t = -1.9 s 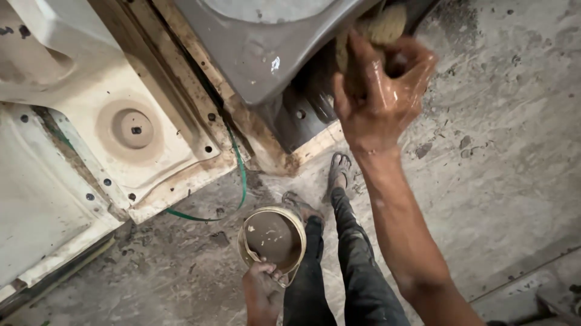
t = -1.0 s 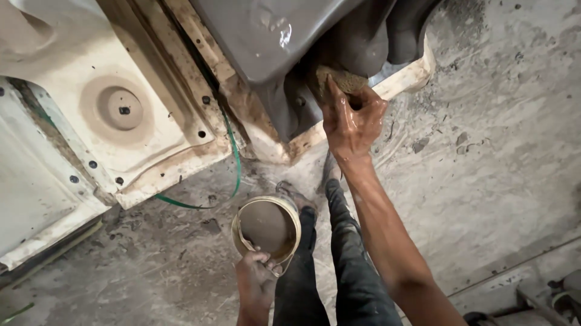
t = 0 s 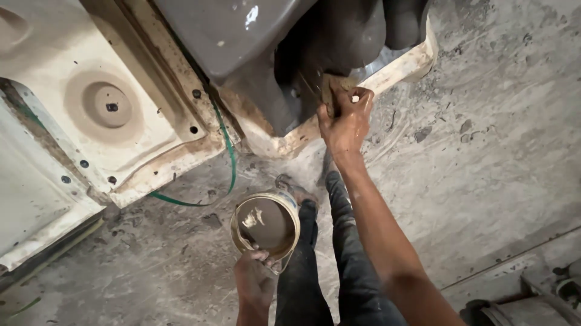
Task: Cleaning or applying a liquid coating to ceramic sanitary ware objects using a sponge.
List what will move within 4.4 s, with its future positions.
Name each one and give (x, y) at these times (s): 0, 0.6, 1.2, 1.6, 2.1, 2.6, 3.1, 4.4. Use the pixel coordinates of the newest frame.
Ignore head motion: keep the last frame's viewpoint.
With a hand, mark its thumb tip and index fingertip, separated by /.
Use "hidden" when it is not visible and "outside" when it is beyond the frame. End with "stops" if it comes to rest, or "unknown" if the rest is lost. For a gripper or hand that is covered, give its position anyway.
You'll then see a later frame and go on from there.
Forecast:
yellow-brown sponge: (336, 91) (414, 132) (354, 100) (351, 94) (379, 103) hidden hidden (329, 49)
small cream plastic bucket: (265, 225) (270, 216) (295, 209) (295, 206) (288, 209) (296, 207) (295, 225) (281, 212)
left hand: (260, 253)/(256, 246) (266, 244)/(262, 239) (287, 241)/(286, 238) (290, 238)/(288, 237) (286, 239)/(286, 236) (300, 240)/(296, 227) (300, 250)/(297, 238) (272, 244)/(272, 240)
right hand: (324, 105)/(335, 81) (461, 131)/(401, 100) (342, 101)/(338, 86) (347, 97)/(338, 91) (383, 120)/(381, 102) (291, 214)/(286, 190) (282, 222)/(292, 218) (321, 73)/(319, 52)

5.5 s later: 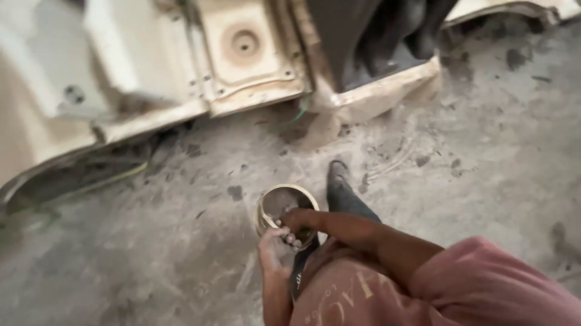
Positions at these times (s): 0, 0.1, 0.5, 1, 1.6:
small cream plastic bucket: (288, 215) (249, 241) (172, 303) outside (246, 265)
left hand: (277, 230)/(277, 226) (242, 255)/(241, 253) (157, 324)/(164, 320) outside (233, 253)/(244, 252)
right hand: (290, 233)/(278, 217) (266, 250)/(254, 236) (202, 296)/(203, 296) (219, 297)/(220, 302) (279, 248)/(281, 256)

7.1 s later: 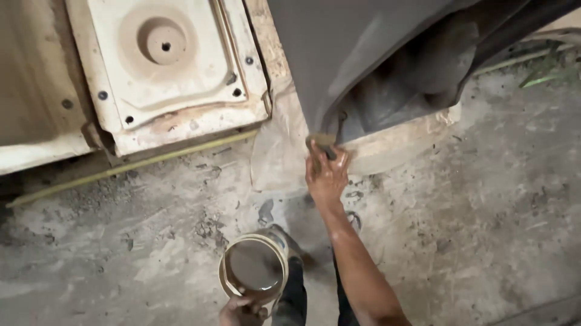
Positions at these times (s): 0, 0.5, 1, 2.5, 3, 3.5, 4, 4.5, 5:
yellow-brown sponge: (324, 145) (341, 185) (425, 131) hidden hidden (508, 179) outside outside outside
small cream plastic bucket: (254, 267) (247, 272) (240, 277) (253, 258) (241, 281) outside (339, 317) (353, 318) (329, 321)
right hand: (310, 161)/(313, 148) (370, 163)/(335, 153) (384, 172)/(406, 161) (247, 262)/(236, 234) (236, 245)/(230, 242) (479, 270)/(445, 231) outside unknown

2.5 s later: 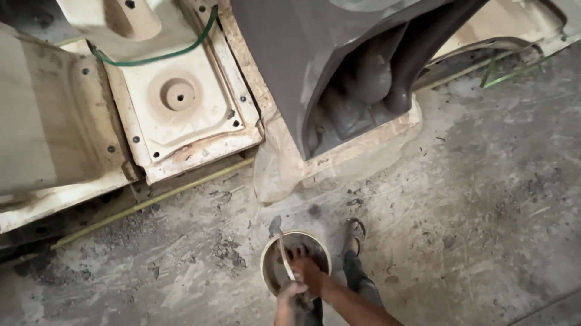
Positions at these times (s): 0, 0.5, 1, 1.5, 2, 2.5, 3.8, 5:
yellow-brown sponge: hidden hidden (376, 142) (511, 59) (397, 141) (539, 19) hidden outside
small cream plastic bucket: (296, 264) (293, 262) (340, 270) (361, 262) (367, 256) (354, 263) (329, 276) hidden
left hand: (297, 285)/(298, 278) (302, 272)/(301, 267) (334, 287)/(334, 291) (345, 281)/(346, 282) (357, 268)/(357, 269) (351, 266)/(349, 267) (337, 278)/(335, 273) unknown
right hand: (291, 274)/(278, 251) (282, 251)/(277, 251) (386, 178)/(355, 158) (526, 79)/(492, 79) (409, 148)/(383, 159) (547, 50)/(526, 42) (319, 250)/(325, 250) outside

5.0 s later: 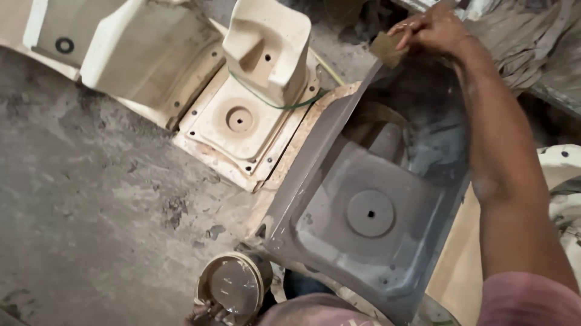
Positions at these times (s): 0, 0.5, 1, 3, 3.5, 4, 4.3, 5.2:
yellow-brown sponge: (389, 49) (452, 50) (424, 175) outside outside (409, 73) (393, 114) (270, 127)
small cream plastic bucket: hidden hidden (217, 208) hidden hidden (215, 144) (220, 142) (197, 144)
right hand: (406, 48)/(400, 48) (467, 52)/(461, 50) (427, 187)/(431, 170) outside outside (408, 81)/(415, 67) (389, 112)/(403, 97) (208, 151)/(206, 156)

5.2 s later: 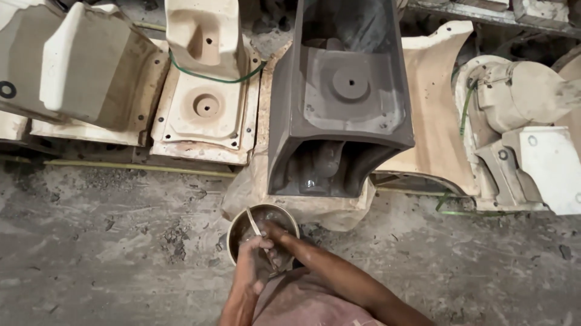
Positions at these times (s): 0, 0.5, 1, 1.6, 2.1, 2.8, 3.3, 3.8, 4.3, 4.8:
yellow-brown sponge: (312, 200) (267, 220) (405, 172) (376, 154) (363, 164) (355, 184) (365, 192) (378, 195) (360, 191) (370, 179)
small cream plastic bucket: (262, 237) (265, 237) (268, 252) (290, 256) (294, 250) (298, 260) (294, 254) (297, 256) (305, 258) (298, 257)
left hand: (262, 240)/(265, 235) (265, 242)/(264, 234) (258, 269)/(255, 263) (286, 274)/(281, 270) (290, 271)/(285, 266) (293, 280)/(287, 274) (290, 276)/(285, 270) (292, 277)/(287, 272) (299, 278)/(294, 272) (294, 279)/(290, 275)
right hand: (257, 235)/(256, 240) (271, 225)/(270, 212) (386, 178)/(411, 169) (380, 163)/(382, 158) (365, 180)/(364, 172) (359, 184)/(358, 180) (369, 197)/(369, 192) (387, 194)/(378, 184) (354, 194)/(353, 184) (369, 178)/(377, 170)

